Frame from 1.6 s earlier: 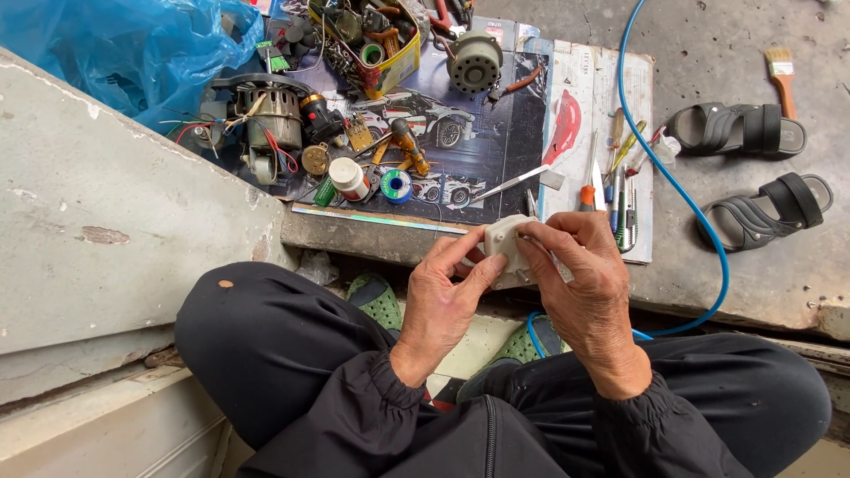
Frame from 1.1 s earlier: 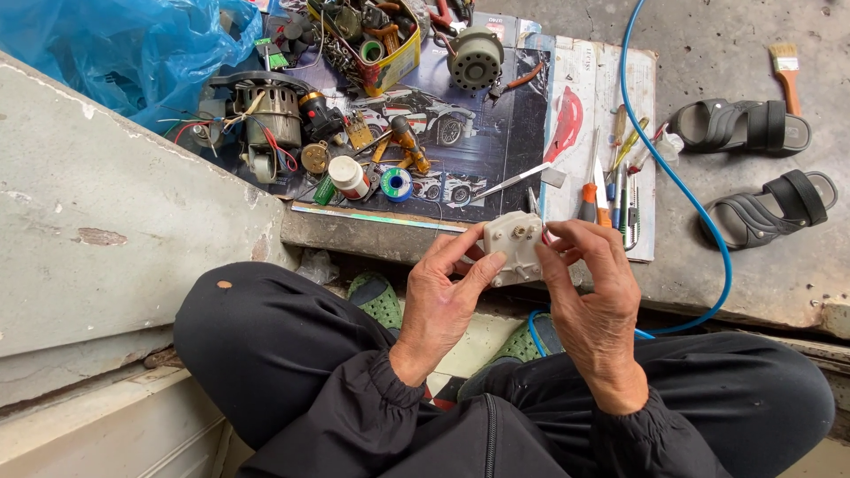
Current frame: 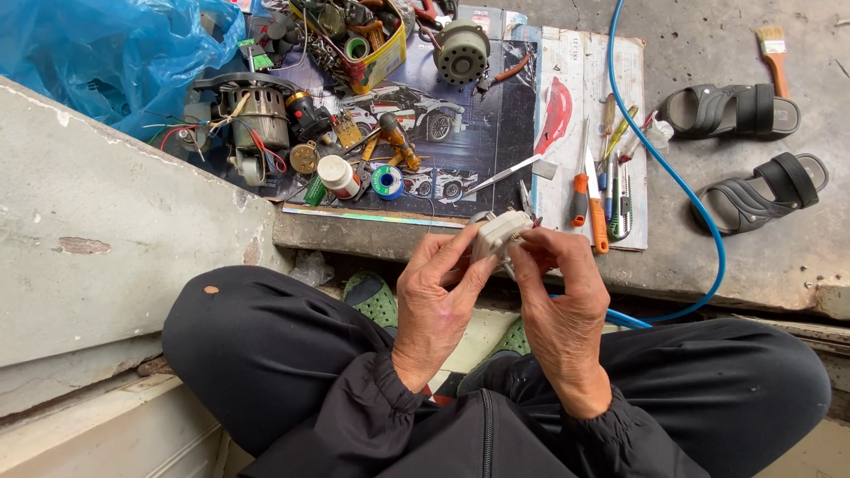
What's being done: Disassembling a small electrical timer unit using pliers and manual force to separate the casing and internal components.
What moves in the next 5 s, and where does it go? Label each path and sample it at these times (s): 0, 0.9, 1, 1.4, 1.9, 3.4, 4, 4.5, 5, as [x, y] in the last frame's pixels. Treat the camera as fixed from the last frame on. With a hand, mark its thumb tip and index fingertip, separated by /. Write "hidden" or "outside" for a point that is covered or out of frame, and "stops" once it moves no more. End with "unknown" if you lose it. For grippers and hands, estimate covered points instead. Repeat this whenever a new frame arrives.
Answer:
white timer unit with metal bell: [499, 236] [498, 241] [497, 242] [501, 249] [518, 266] [505, 252] [504, 254] [488, 245] [490, 244]
left hand: [493, 266]/[484, 227] [494, 270]/[488, 233] [494, 271]/[486, 233] [495, 268]/[487, 234] [499, 283]/[505, 252] [489, 282]/[494, 248] [486, 286]/[492, 251] [479, 276]/[475, 239] [482, 278]/[475, 241]
right hand: [510, 257]/[524, 234] [513, 256]/[524, 245] [514, 257]/[524, 243] [517, 256]/[547, 215] [534, 280]/[539, 246] [519, 278]/[529, 262] [527, 278]/[525, 268] [494, 287]/[493, 278] [499, 278]/[486, 302]

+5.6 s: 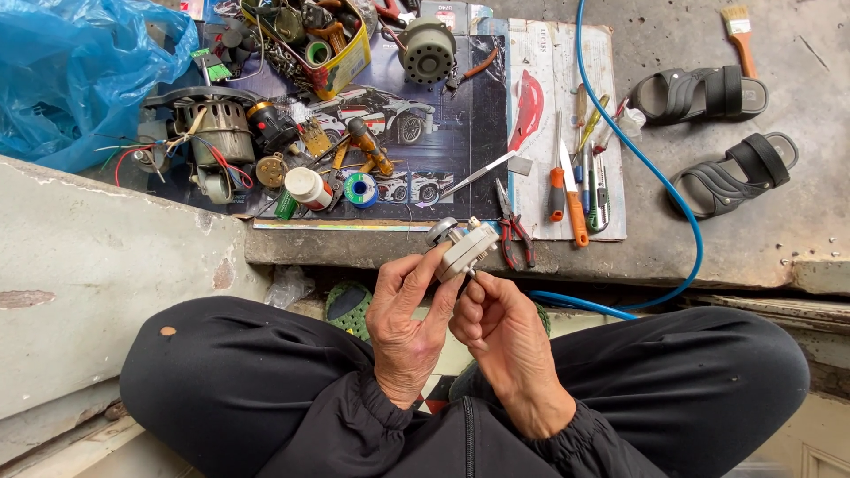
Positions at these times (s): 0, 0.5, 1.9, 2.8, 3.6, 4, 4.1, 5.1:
white timer unit with metal bell: [465, 250] [475, 257] [492, 268] [474, 253] [477, 249] [473, 243] [473, 246] [483, 250]
left hand: [456, 286]/[445, 249] [460, 291]/[452, 261] [477, 302]/[465, 272] [463, 291]/[446, 247] [465, 280]/[464, 241] [459, 275]/[449, 237] [463, 280]/[448, 239] [470, 286]/[461, 247]
right hand: [486, 277]/[483, 302] [491, 279]/[503, 301] [492, 302]/[476, 298] [499, 290]/[489, 316] [481, 290]/[495, 303] [491, 277]/[471, 298] [498, 282]/[482, 298] [488, 289]/[474, 319]

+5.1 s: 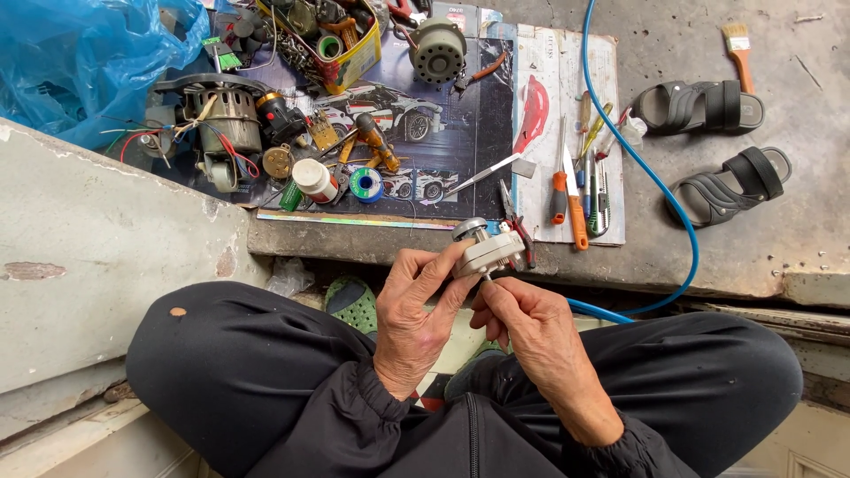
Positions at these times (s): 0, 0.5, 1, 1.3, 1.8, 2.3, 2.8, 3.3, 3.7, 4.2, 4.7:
white timer unit with metal bell: [487, 251] [463, 250] [461, 250] [455, 246] [455, 254] [471, 253] [468, 255] [468, 257] [470, 259] [473, 257] [483, 254]
left hand: [474, 286]/[467, 246] [457, 275]/[443, 237] [451, 266]/[431, 235] [449, 262]/[426, 234] [452, 266]/[433, 239] [472, 269]/[468, 240] [474, 271]/[464, 242] [471, 264]/[463, 244] [469, 273]/[465, 242] [471, 274]/[468, 243] [477, 280]/[475, 248]
right hand: [491, 289]/[477, 319] [478, 284]/[482, 287] [471, 274]/[491, 286] [466, 258]/[483, 289] [460, 278]/[484, 292] [481, 280]/[471, 292] [474, 282]/[469, 280] [469, 283]/[465, 286] [473, 296]/[472, 284] [473, 296]/[471, 281] [481, 290]/[480, 288]

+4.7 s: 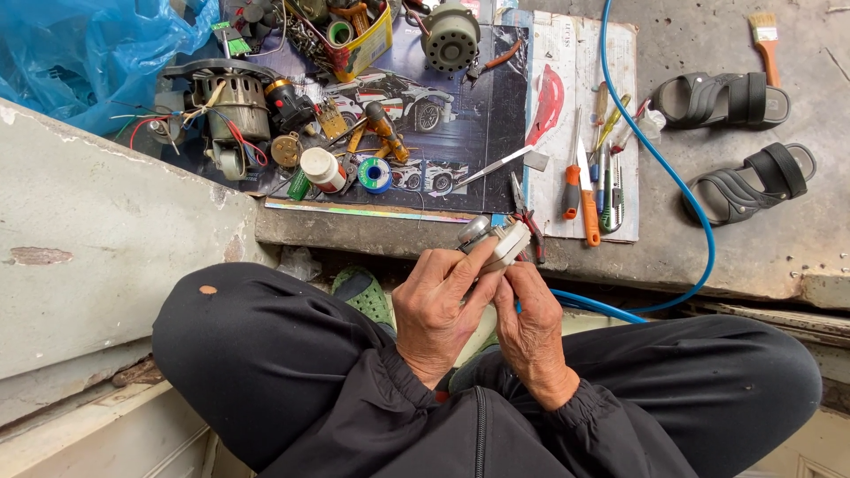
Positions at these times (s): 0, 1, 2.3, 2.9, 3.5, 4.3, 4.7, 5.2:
white timer unit with metal bell: [499, 246] [503, 247] [506, 248] [495, 243] [469, 260] [431, 280] [415, 282] [402, 275]
left hand: [493, 272]/[492, 240] [494, 275]/[496, 244] [493, 278]/[500, 247] [490, 280]/[499, 256] [420, 314]/[413, 269] [397, 315]/[392, 276] [382, 281]/[385, 257] [377, 264]/[380, 247]
right hand: [496, 283]/[495, 280] [497, 285]/[491, 265] [497, 283]/[494, 272] [506, 275]/[518, 220] [499, 284]/[486, 230] [460, 308]/[453, 250] [422, 320]/[430, 273] [400, 308]/[403, 275]

